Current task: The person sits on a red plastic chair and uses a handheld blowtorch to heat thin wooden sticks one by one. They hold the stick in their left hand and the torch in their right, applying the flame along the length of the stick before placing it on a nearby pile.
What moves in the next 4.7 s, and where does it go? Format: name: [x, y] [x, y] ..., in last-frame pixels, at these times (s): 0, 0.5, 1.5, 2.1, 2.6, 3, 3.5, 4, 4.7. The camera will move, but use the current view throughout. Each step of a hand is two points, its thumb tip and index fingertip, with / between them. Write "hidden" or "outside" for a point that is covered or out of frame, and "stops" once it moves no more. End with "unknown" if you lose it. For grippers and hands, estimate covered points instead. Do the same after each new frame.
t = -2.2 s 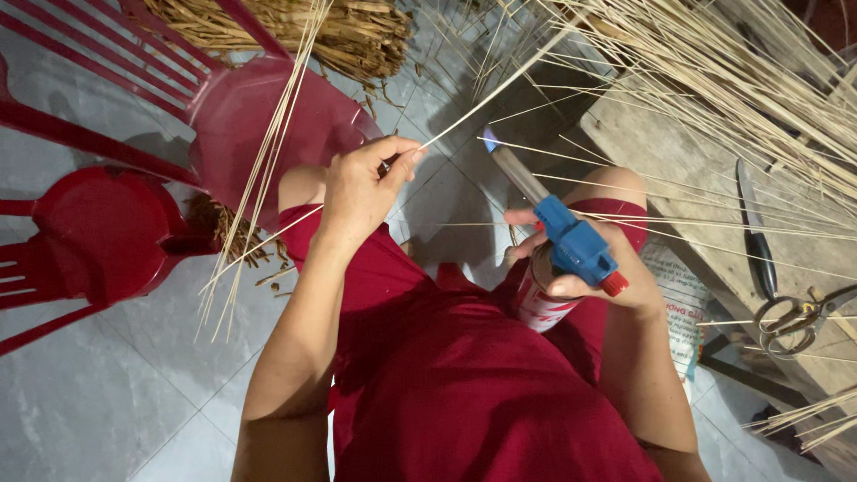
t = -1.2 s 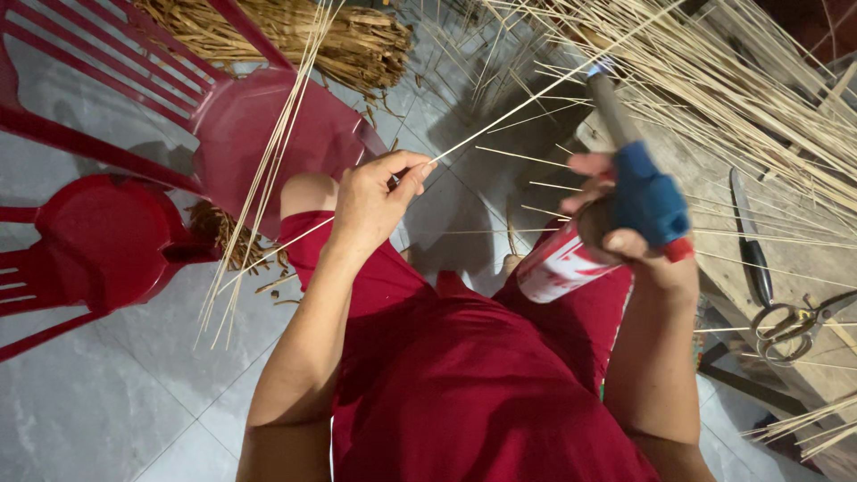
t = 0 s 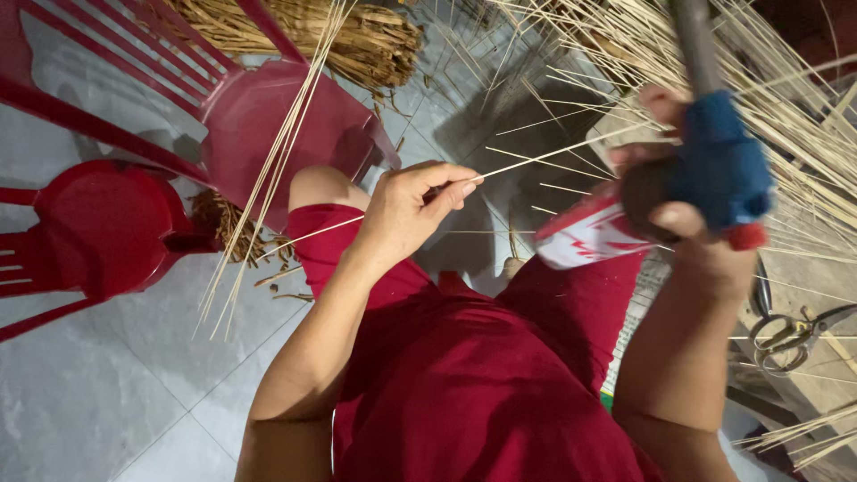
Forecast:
blue blowtorch on a red and white gas canister: [669, 194] [644, 205] [602, 221] [590, 219] [600, 214] [603, 206] [597, 196] [628, 161] [569, 235]
thin pale wooden stick: [538, 158] [531, 165] [459, 142] [459, 143] [463, 142] [461, 144] [500, 148] [517, 153] [476, 130]
left hand: [468, 189]/[475, 176] [486, 184]/[492, 174] [443, 158]/[444, 153] [443, 160]/[445, 155] [441, 162]/[446, 156] [440, 163]/[442, 157] [451, 179]/[458, 172] [455, 185]/[464, 172] [442, 161]/[448, 153]

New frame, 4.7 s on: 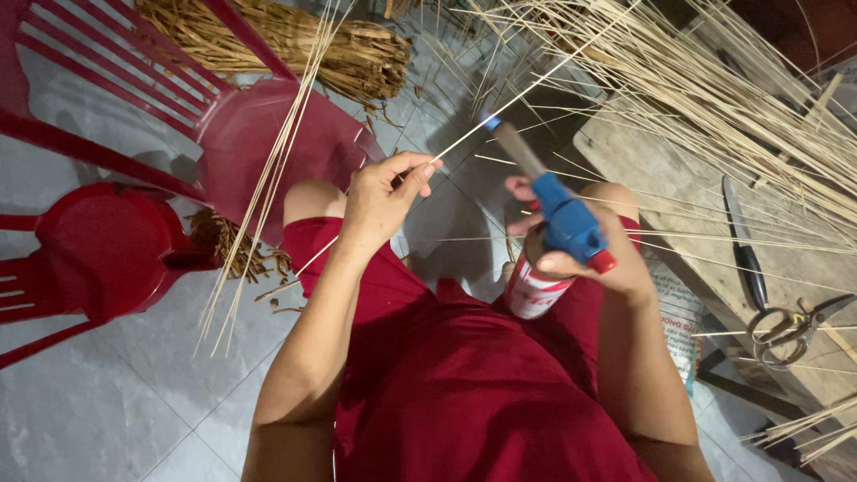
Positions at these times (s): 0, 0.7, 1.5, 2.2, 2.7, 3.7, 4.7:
blue blowtorch on a red and white gas canister: [557, 238] [576, 222] [532, 199] [544, 190] [554, 221] [553, 221] [567, 205]
thin pale wooden stick: [463, 138] [462, 136] [512, 128] [488, 126] [470, 121] stops
left hand: [431, 169]/[437, 161] [427, 171]/[433, 163] [448, 181]/[453, 174] [427, 177]/[434, 172] [426, 167]/[431, 161] stops
right hand: [544, 271]/[526, 195] [563, 252]/[550, 180] [514, 226]/[505, 147] [529, 218]/[518, 133] [534, 251]/[520, 174] [537, 249]/[522, 173] [556, 225]/[546, 155]

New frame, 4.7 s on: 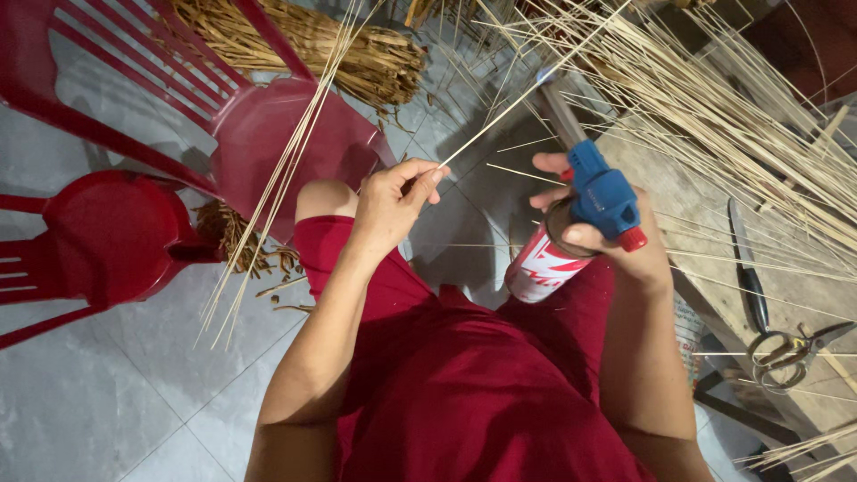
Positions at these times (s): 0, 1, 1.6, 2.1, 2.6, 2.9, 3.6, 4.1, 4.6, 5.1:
blue blowtorch on a red and white gas canister: [583, 214] [568, 185] [541, 256] [562, 233] [586, 207] [534, 208] [545, 253] [551, 243] [570, 221] [599, 219]
thin pale wooden stick: [485, 129] [522, 141] [487, 124] [490, 122] [491, 121] [548, 124] [485, 115] [494, 114] [503, 110] [458, 89]
left hand: [439, 174]/[443, 169] [450, 188]/[459, 183] [441, 174]/[447, 170] [440, 175]/[447, 175] [448, 177]/[451, 179] [475, 185]/[480, 186] [442, 170]/[448, 163] [441, 172]/[443, 168] [435, 175]/[438, 170] [385, 177]/[397, 167]
right hand: [571, 234]/[563, 165] [554, 202]/[552, 127] [526, 292]/[505, 222] [552, 259]/[534, 188] [574, 227]/[564, 146] [521, 234]/[507, 159] [533, 285]/[513, 215] [534, 273]/[514, 206] [555, 250]/[542, 172] [589, 245]/[574, 162]

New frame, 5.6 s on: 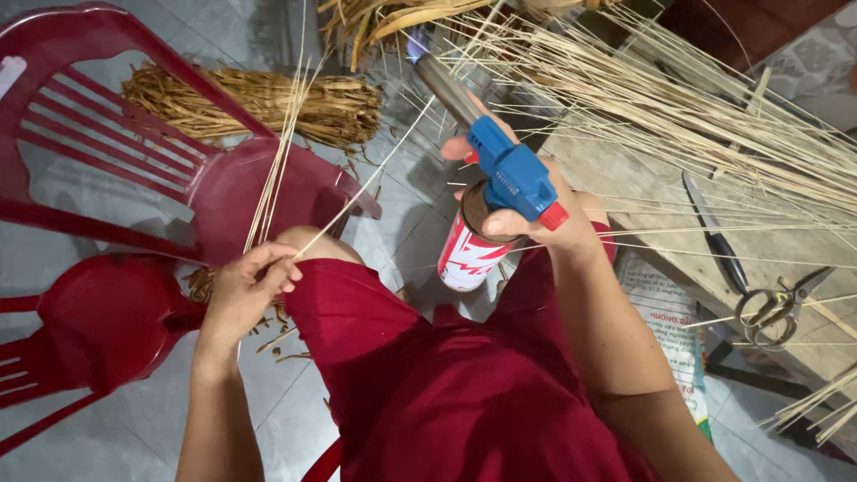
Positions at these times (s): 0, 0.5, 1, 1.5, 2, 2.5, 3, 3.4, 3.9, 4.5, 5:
blue blowtorch on a red and white gas canister: [498, 198] [518, 164] [450, 207] [440, 215] [504, 217] [509, 233] [715, 271] [704, 252] [686, 241] [541, 215] [498, 231]
thin pale wooden stick: [383, 165] [342, 174] [413, 223] [454, 156] [164, 133] [345, 16] [574, 195] [624, 205] hidden hidden hidden
left hand: [293, 264]/[303, 257] [252, 298]/[261, 289] [285, 335]/[291, 331] [369, 278]/[367, 239] [197, 185]/[208, 169] [336, 68]/[349, 32] [623, 181]/[653, 166] [649, 253]/[672, 230] [630, 232]/[654, 214] [302, 203]/[300, 197] [256, 263]/[256, 261]
right hand: [492, 232]/[476, 120] [504, 187]/[492, 110] [438, 233]/[423, 154] [422, 253]/[405, 167] [478, 253]/[478, 167] [483, 247]/[500, 185] [672, 291]/[714, 203] [678, 276]/[696, 197] [672, 267]/[669, 179] [532, 229]/[517, 174] [486, 245]/[465, 194]

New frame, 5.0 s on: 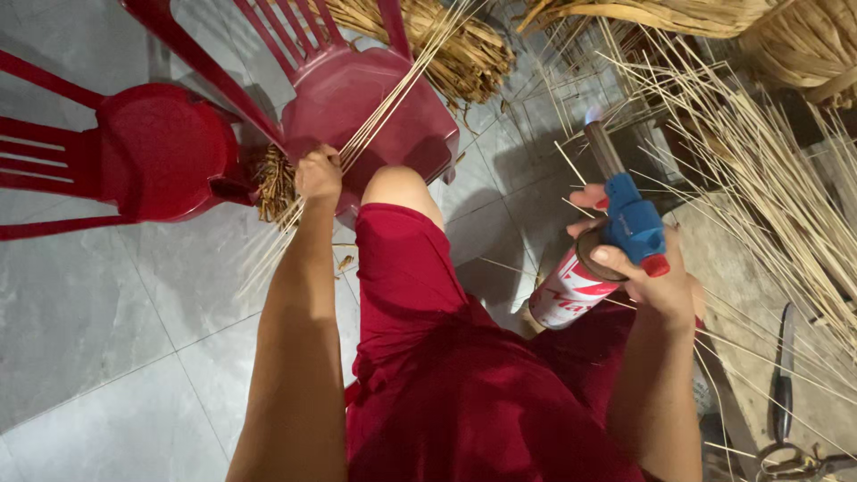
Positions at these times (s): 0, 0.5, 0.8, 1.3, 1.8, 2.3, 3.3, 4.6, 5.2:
blue blowtorch on a red and white gas canister: [612, 244] [616, 242] [617, 239] [624, 259] [634, 244] [756, 266] [576, 271] [603, 260] [622, 257]
thin pale wooden stick: [351, 145] [305, 119] [328, 69] [567, 105] [605, 188] [559, 164] [587, 113] [601, 121] [613, 124]
left hand: [332, 153]/[333, 152] [304, 125]/[300, 117] [311, 111]/[317, 101] [492, 163]/[503, 150] [552, 210]/[563, 199] [431, 155]/[434, 145] [494, 124]/[493, 121] [477, 132]/[477, 125] [467, 129]/[468, 125]
right hand: [595, 252]/[595, 191] [600, 252]/[600, 192] [597, 255]/[599, 190] [606, 293]/[601, 200] [607, 266]/[626, 179] [734, 271]/[790, 195] [552, 295]/[553, 225] [583, 275]/[585, 212] [607, 270]/[606, 211]

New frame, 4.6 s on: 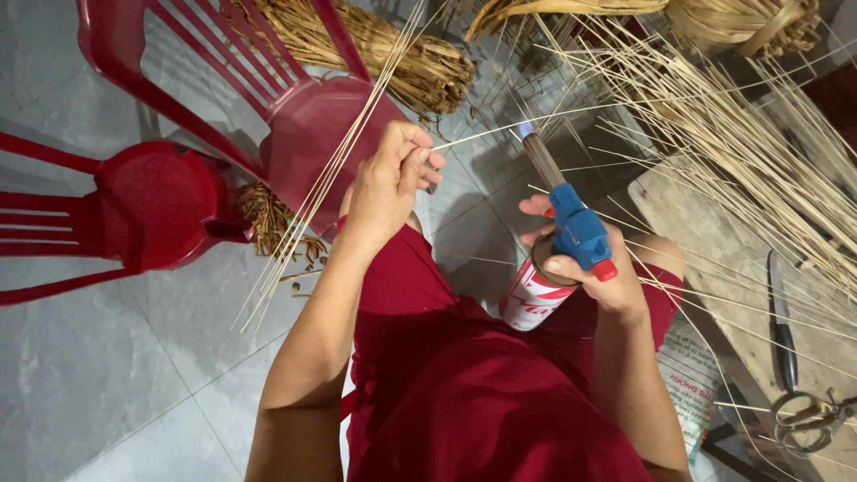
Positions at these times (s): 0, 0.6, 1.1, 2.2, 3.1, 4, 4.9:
blue blowtorch on a red and white gas canister: [564, 248] [582, 242] [596, 240] [627, 227] [561, 205] [595, 271] [629, 244]
thin pale wooden stick: [536, 119] [546, 121] [563, 114] [595, 106] [591, 161] [572, 111] [591, 123]
left hand: [424, 150]/[423, 144] [413, 149]/[414, 145] [405, 149]/[405, 145] [393, 150]/[395, 147] [432, 202]/[436, 172] [440, 172]/[445, 159] [442, 177]/[448, 166]
right hand: [548, 265]/[540, 206] [569, 257]/[560, 201] [584, 250]/[578, 196] [618, 234]/[618, 179] [539, 223]/[544, 155] [583, 303]/[567, 227] [618, 264]/[612, 194]

